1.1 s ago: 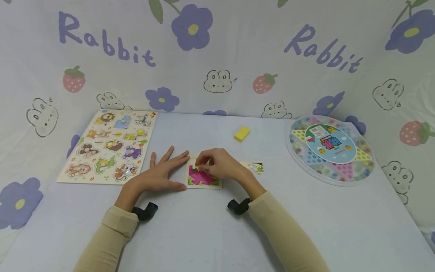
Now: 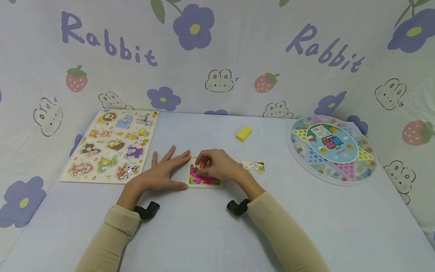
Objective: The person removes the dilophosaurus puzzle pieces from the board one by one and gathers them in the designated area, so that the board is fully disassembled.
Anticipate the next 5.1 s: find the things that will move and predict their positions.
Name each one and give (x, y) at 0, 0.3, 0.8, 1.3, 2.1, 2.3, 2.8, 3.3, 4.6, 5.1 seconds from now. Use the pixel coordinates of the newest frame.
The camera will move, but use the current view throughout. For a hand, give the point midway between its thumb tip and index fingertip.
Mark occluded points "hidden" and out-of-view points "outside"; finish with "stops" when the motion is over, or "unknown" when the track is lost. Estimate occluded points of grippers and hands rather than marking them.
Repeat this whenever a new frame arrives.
pink and green jigsaw side piece: (195, 170) (196, 169) (206, 166) (225, 169) (233, 176) stops
right hand: (203, 167) (203, 164) (213, 160) (231, 163) (238, 170) (238, 171) (238, 171) (236, 169) (213, 164) (212, 165)

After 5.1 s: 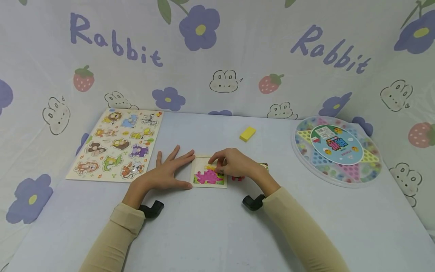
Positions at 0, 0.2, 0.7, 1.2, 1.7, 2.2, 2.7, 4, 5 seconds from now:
pink and yellow jigsaw piece: (210, 169) (210, 169) (209, 169) (210, 169) (209, 169) (216, 168) (236, 169) (250, 177) (250, 177)
right hand: (216, 165) (216, 165) (216, 164) (215, 162) (216, 162) (223, 159) (241, 162) (254, 169) (253, 169)

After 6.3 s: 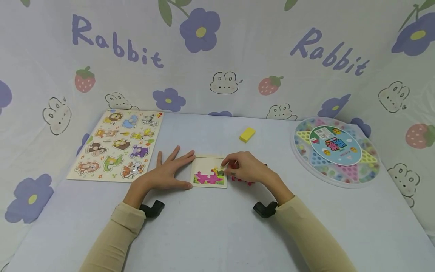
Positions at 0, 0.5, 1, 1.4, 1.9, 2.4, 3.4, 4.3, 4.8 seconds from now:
green and yellow jigsaw piece: (219, 172) (219, 171) (218, 170) (219, 170) (219, 170) (219, 170) (238, 168) (263, 176) (263, 177)
right hand: (227, 167) (226, 170) (226, 169) (225, 167) (225, 166) (225, 167) (243, 164) (266, 172) (266, 172)

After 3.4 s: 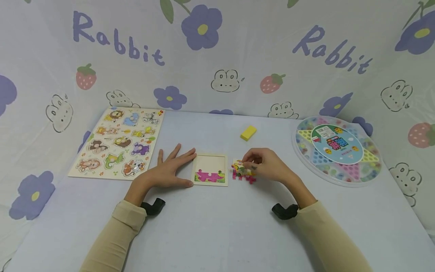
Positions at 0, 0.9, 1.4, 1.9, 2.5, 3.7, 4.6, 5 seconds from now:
green and yellow jigsaw piece: (239, 166) (264, 175) (264, 176) (264, 176) (263, 176) hidden (264, 177) (264, 177)
right hand: (244, 162) (267, 170) (267, 171) (267, 171) (267, 172) (234, 168) (209, 170) (209, 170)

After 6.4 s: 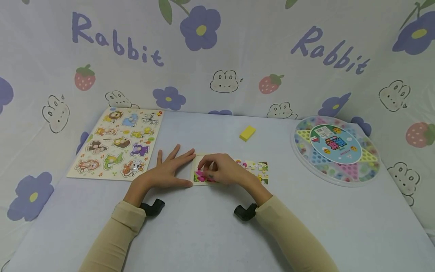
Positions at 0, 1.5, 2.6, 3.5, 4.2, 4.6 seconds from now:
pink and green jigsaw corner piece: (200, 176) (226, 178) (237, 188) stops
right hand: (207, 169) (231, 170) (241, 179) (240, 178) (221, 171) (219, 174)

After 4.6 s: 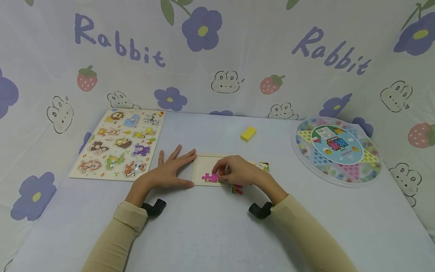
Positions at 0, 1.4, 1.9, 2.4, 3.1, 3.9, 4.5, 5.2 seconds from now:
mostly pink jigsaw edge piece: (211, 178) (211, 178) (211, 178) (214, 176) (236, 180) (252, 189) stops
right hand: (220, 174) (219, 172) (219, 172) (223, 170) (243, 174) (257, 183) stops

